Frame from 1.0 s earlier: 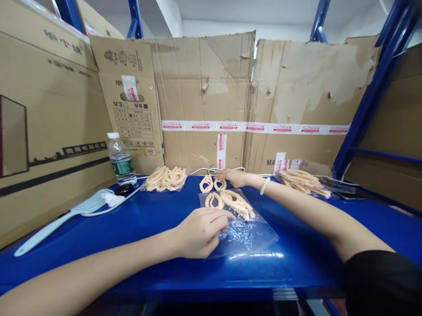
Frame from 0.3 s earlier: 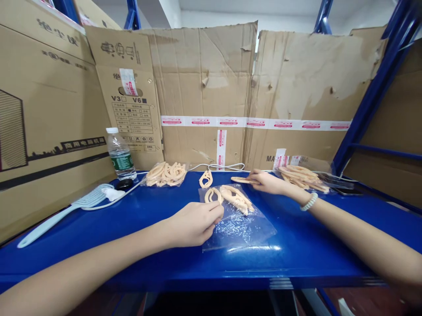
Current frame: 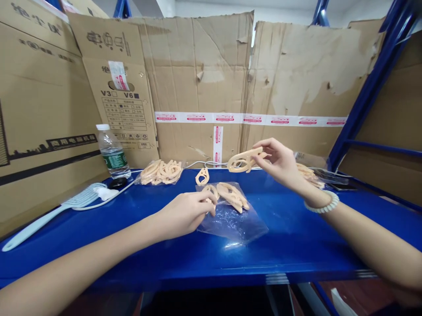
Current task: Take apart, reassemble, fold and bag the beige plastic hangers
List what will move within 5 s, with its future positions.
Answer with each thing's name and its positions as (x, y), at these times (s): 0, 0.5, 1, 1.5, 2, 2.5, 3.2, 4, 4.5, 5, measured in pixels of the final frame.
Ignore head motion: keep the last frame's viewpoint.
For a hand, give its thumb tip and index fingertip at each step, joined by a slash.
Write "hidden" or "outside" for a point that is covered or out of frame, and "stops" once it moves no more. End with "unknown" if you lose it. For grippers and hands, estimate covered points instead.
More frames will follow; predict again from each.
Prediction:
folded beige plastic hanger: (246, 161) (236, 229) (215, 207) (215, 204) hidden hidden hidden hidden hidden hidden
folded beige plastic hanger: (202, 176) (202, 176) (202, 176) (202, 176) (202, 176) (206, 174) (227, 220) (216, 198) hidden hidden
clear plastic bag of folded beige hangers: (229, 211) (225, 211) (226, 207) (224, 212) (232, 213) (232, 213) (224, 210) (219, 212) (223, 211) (223, 207)
left hand: (204, 211)/(214, 218) (204, 207)/(218, 202) (206, 206)/(221, 202) (205, 207)/(220, 201) (218, 228)/(224, 215) (211, 214)/(221, 213) (206, 203)/(223, 192) (207, 204)/(225, 199) (176, 221)/(200, 207) (199, 226)/(201, 235)
right hand: (254, 156)/(254, 149) (255, 238)/(243, 243) (219, 219)/(211, 217) (227, 216)/(211, 219) (209, 173)/(196, 172) (215, 173)/(212, 174) (251, 233)/(240, 233) (225, 206)/(225, 207) (264, 209)/(254, 207) (256, 218)/(259, 219)

